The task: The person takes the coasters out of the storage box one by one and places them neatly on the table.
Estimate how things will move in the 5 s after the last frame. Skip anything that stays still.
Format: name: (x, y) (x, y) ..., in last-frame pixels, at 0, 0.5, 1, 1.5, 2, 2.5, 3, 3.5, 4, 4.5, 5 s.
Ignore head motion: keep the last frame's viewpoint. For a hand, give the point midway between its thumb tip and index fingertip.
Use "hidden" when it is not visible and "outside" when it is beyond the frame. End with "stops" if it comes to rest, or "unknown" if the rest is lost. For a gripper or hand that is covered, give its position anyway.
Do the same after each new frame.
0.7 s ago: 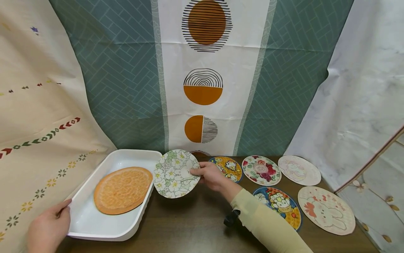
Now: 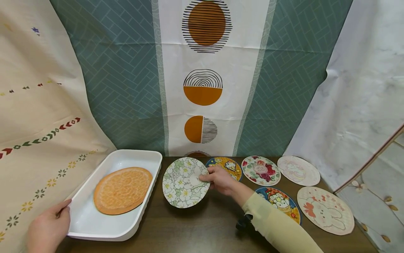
green and white floral coaster: (186, 183) (193, 187) (199, 194) (205, 199) (210, 204) (216, 207) (218, 209) (221, 210) (225, 212) stops
right hand: (195, 177) (202, 181) (208, 186) (212, 189) (218, 195) (223, 198) (226, 199) (230, 201) (232, 200) (235, 201) (238, 200)

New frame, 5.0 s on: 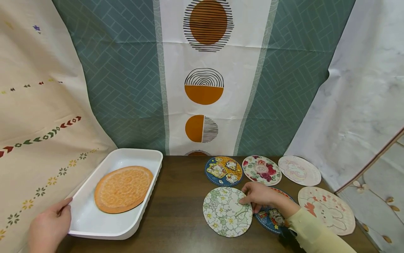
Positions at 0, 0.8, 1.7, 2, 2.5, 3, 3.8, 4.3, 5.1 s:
right hand: (238, 200) (243, 201) (242, 202) (242, 202) (241, 202) (238, 195) (211, 173) (194, 167) (163, 172)

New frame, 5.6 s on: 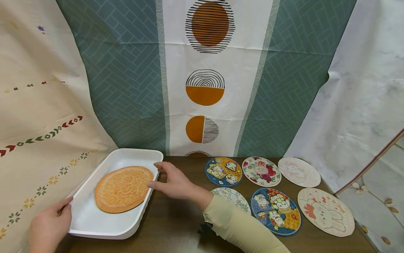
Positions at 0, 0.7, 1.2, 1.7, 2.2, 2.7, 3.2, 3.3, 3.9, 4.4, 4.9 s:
right hand: (149, 174) (138, 177) (135, 178) (134, 177) (135, 178) (134, 177) (135, 178) (135, 179) (133, 178) (134, 179) (134, 182)

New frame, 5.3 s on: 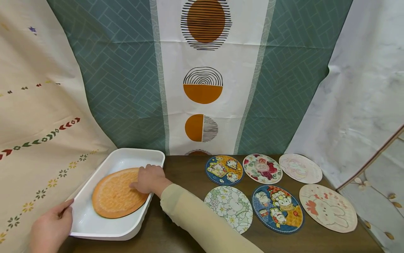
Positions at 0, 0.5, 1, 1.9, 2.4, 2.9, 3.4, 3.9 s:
round orange coaster: (121, 193) (119, 195) (117, 199) (110, 204) (109, 204) (109, 202) (111, 200) (118, 191)
right hand: (134, 181) (133, 177) (132, 171) (119, 184) (118, 189) (117, 186) (121, 183) (131, 176)

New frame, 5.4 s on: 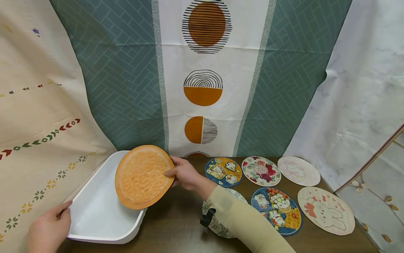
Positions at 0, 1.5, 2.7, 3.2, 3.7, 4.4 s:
round orange coaster: (145, 177) (178, 169) (186, 181) (183, 186) stops
right hand: (160, 165) (193, 162) (199, 171) (197, 176) (196, 179) (203, 177)

